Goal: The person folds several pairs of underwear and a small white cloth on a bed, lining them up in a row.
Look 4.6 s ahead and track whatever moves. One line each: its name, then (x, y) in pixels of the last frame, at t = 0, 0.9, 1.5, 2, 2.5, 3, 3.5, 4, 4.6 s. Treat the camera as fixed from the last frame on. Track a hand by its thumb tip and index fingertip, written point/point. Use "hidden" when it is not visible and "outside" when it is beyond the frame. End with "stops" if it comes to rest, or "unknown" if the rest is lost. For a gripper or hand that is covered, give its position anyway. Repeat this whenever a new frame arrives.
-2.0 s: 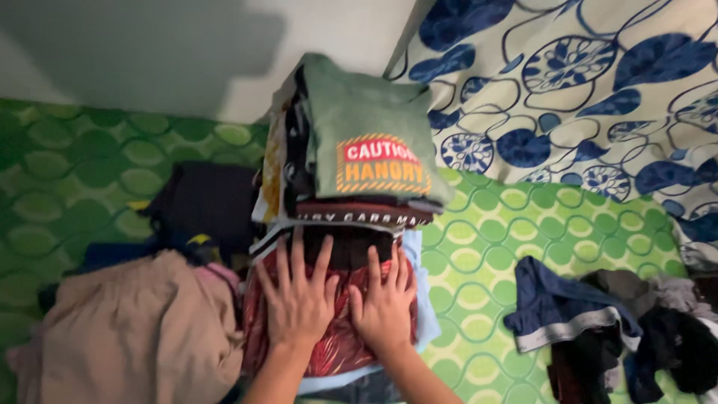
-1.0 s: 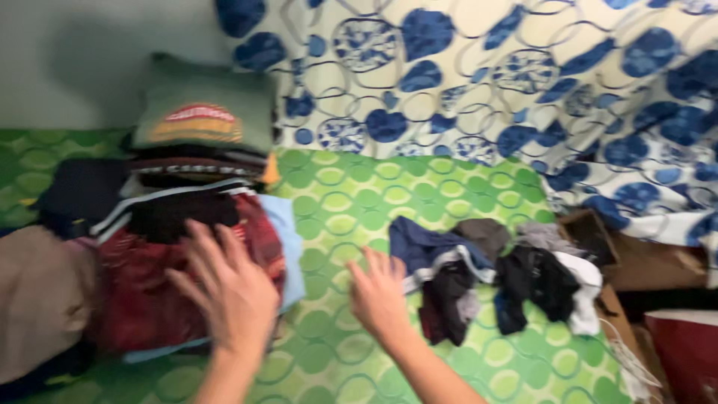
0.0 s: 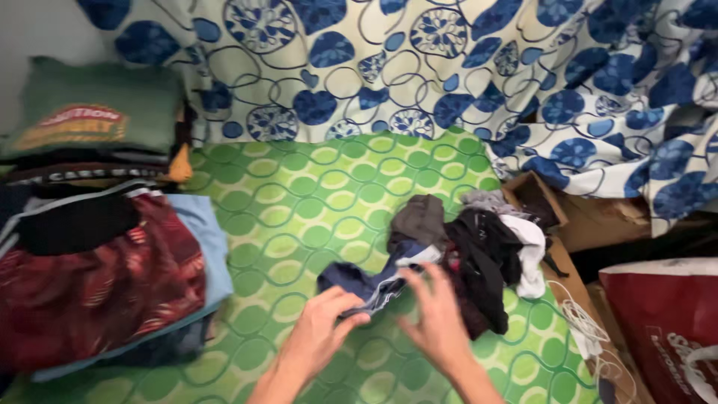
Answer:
navy briefs with gray waistband: (370, 283) (325, 322) (349, 322) (339, 396) (338, 390) (306, 403) (328, 356) (335, 347) (329, 345)
left hand: (365, 319)/(360, 307) (230, 313)/(250, 306) (237, 356)/(258, 333) outside outside (244, 370)/(223, 353) (280, 280)/(275, 266) (312, 361)/(293, 325) (319, 331)/(295, 298)
right hand: (399, 320)/(406, 273) (385, 359)/(384, 338) (418, 378)/(423, 359) outside outside (330, 397)/(338, 364) (365, 320)/(370, 312) (367, 311)/(373, 294) (332, 329)/(337, 292)

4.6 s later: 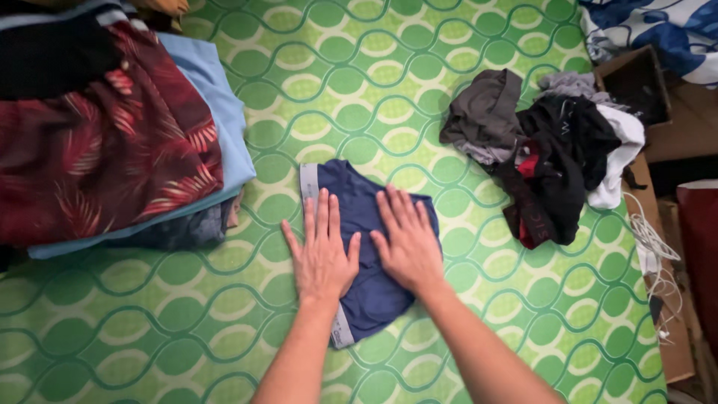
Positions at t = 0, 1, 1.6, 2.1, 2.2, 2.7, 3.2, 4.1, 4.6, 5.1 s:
navy briefs with gray waistband: (365, 249) (375, 239) (367, 194) (372, 207) (372, 206) (372, 204) (378, 210) (352, 214) (345, 233) (365, 195)
left hand: (358, 233)/(331, 194) (328, 312)/(329, 299) (335, 186)/(287, 162) (333, 205)/(288, 188) (341, 209)/(290, 187) (333, 197)/(319, 199) (349, 188)/(356, 176) (342, 289)/(358, 265) (315, 287)/(327, 266) (326, 149)/(304, 134)
right hand: (373, 233)/(382, 191) (433, 285)/(432, 275) (415, 183)/(445, 166) (442, 205)/(466, 195) (430, 206)/(459, 188) (361, 216)/(421, 196) (400, 212)/(424, 200) (387, 294)/(379, 254) (382, 291)/(376, 269) (396, 179)/(414, 155)

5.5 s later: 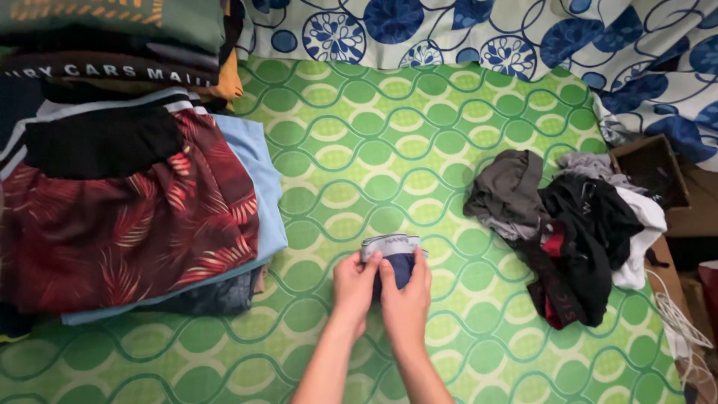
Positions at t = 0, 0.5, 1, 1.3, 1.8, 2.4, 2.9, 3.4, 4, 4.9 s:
navy briefs with gray waistband: (392, 260) (352, 246) (303, 192) (297, 195) (310, 208) stops
dark gray boxer shorts: (506, 189) (506, 189) (506, 189) (506, 189) (503, 179) (496, 354) (453, 309) (469, 308) outside (427, 289)
left hand: (374, 257)/(373, 258) (344, 230)/(341, 221) (300, 208)/(277, 182) (285, 212)/(271, 181) (405, 255)/(423, 217) (574, 340)/(529, 310) (370, 369)/(358, 342) (429, 350)/(396, 328) outside (333, 326)/(311, 294)
right hand: (386, 261)/(420, 248) (364, 236)/(354, 229) (301, 197)/(313, 187) (347, 188)/(354, 171) (522, 187)/(536, 179) (575, 314)/(561, 319) outside/(597, 399) (609, 375)/(569, 313) outside (625, 396)/(558, 356)

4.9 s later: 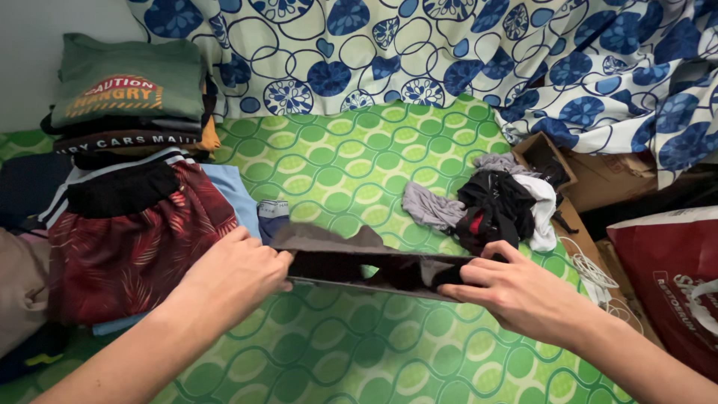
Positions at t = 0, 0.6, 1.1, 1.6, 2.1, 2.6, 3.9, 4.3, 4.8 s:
dark gray boxer shorts: (359, 264) (367, 334) (370, 283) (398, 232) (374, 329) (381, 305) (375, 318) (374, 315) (363, 320)
left hand: (288, 289)/(271, 272) (361, 325)/(339, 306) (268, 293)/(278, 290) (284, 223)/(291, 216) (314, 270)/(318, 253) (320, 243)/(321, 236) (400, 315)/(337, 304) (368, 304)/(316, 318) (381, 312)/(321, 330)
right hand: (488, 305)/(444, 288) (427, 327)/(423, 327) (462, 328)/(479, 326) (483, 276)/(495, 271) (468, 300)/(466, 300) (436, 268)/(435, 265) (417, 325)/(449, 312) (393, 294)/(427, 276) (394, 305)/(420, 287)

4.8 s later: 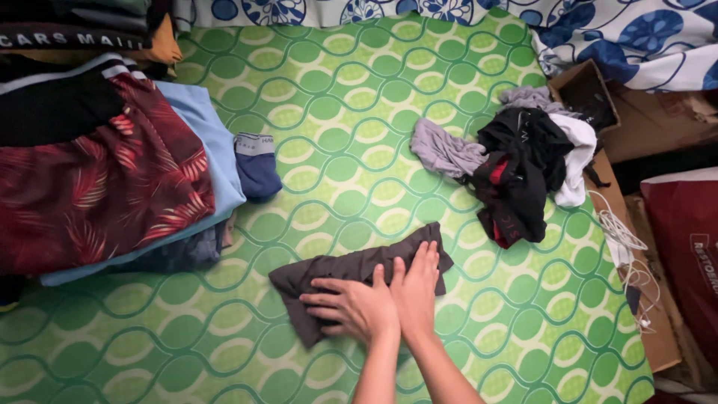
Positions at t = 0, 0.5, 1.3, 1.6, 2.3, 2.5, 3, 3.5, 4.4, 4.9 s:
dark gray boxer shorts: (359, 276) (393, 268) (355, 256) (350, 257) (314, 174) (318, 127) (292, 142) (280, 138) (285, 149) (285, 149)
light gray boxer briefs with black waistband: (445, 150) (445, 150) (445, 150) (445, 150) (445, 150) (445, 150) (445, 150) (445, 150) (462, 153) (430, 193)
left hand: (380, 267)/(310, 283) (375, 262)/(364, 250) (344, 237)/(338, 234) (345, 241)/(330, 225) (298, 196)/(296, 177) (303, 138)/(306, 119) (290, 146)/(299, 130) (275, 157)/(276, 144) (352, 221)/(368, 186) (439, 181)/(443, 156)
right hand: (395, 259)/(426, 240) (407, 257)/(423, 244) (363, 245)/(351, 242) (365, 238)/(354, 236) (329, 180)/(326, 163) (330, 145)/(327, 125) (301, 204)/(276, 168) (295, 160)/(310, 128) (479, 160)/(478, 149) (492, 144)/(518, 49)

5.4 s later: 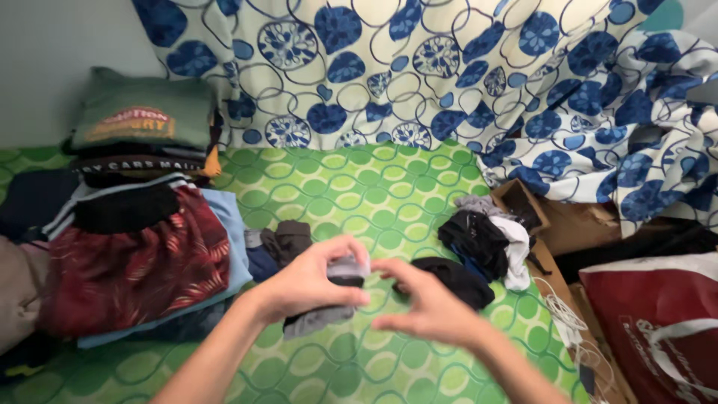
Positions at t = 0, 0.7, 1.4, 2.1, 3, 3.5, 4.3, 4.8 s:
light gray boxer briefs with black waistband: (328, 301) (357, 325) (384, 299) (320, 365) (309, 373) (301, 379) (299, 338) (294, 320)
left hand: (367, 305)/(366, 270) (276, 323)/(285, 309) (291, 268)/(292, 267) (240, 333)/(246, 304) outside (263, 398)/(240, 387) (265, 371)/(261, 367) (266, 335)/(241, 339)
right hand: (379, 314)/(375, 274) (415, 325)/(424, 325) (453, 295)/(476, 300) outside outside (373, 386)/(383, 365) (343, 331)/(349, 332) (312, 323)/(336, 300)

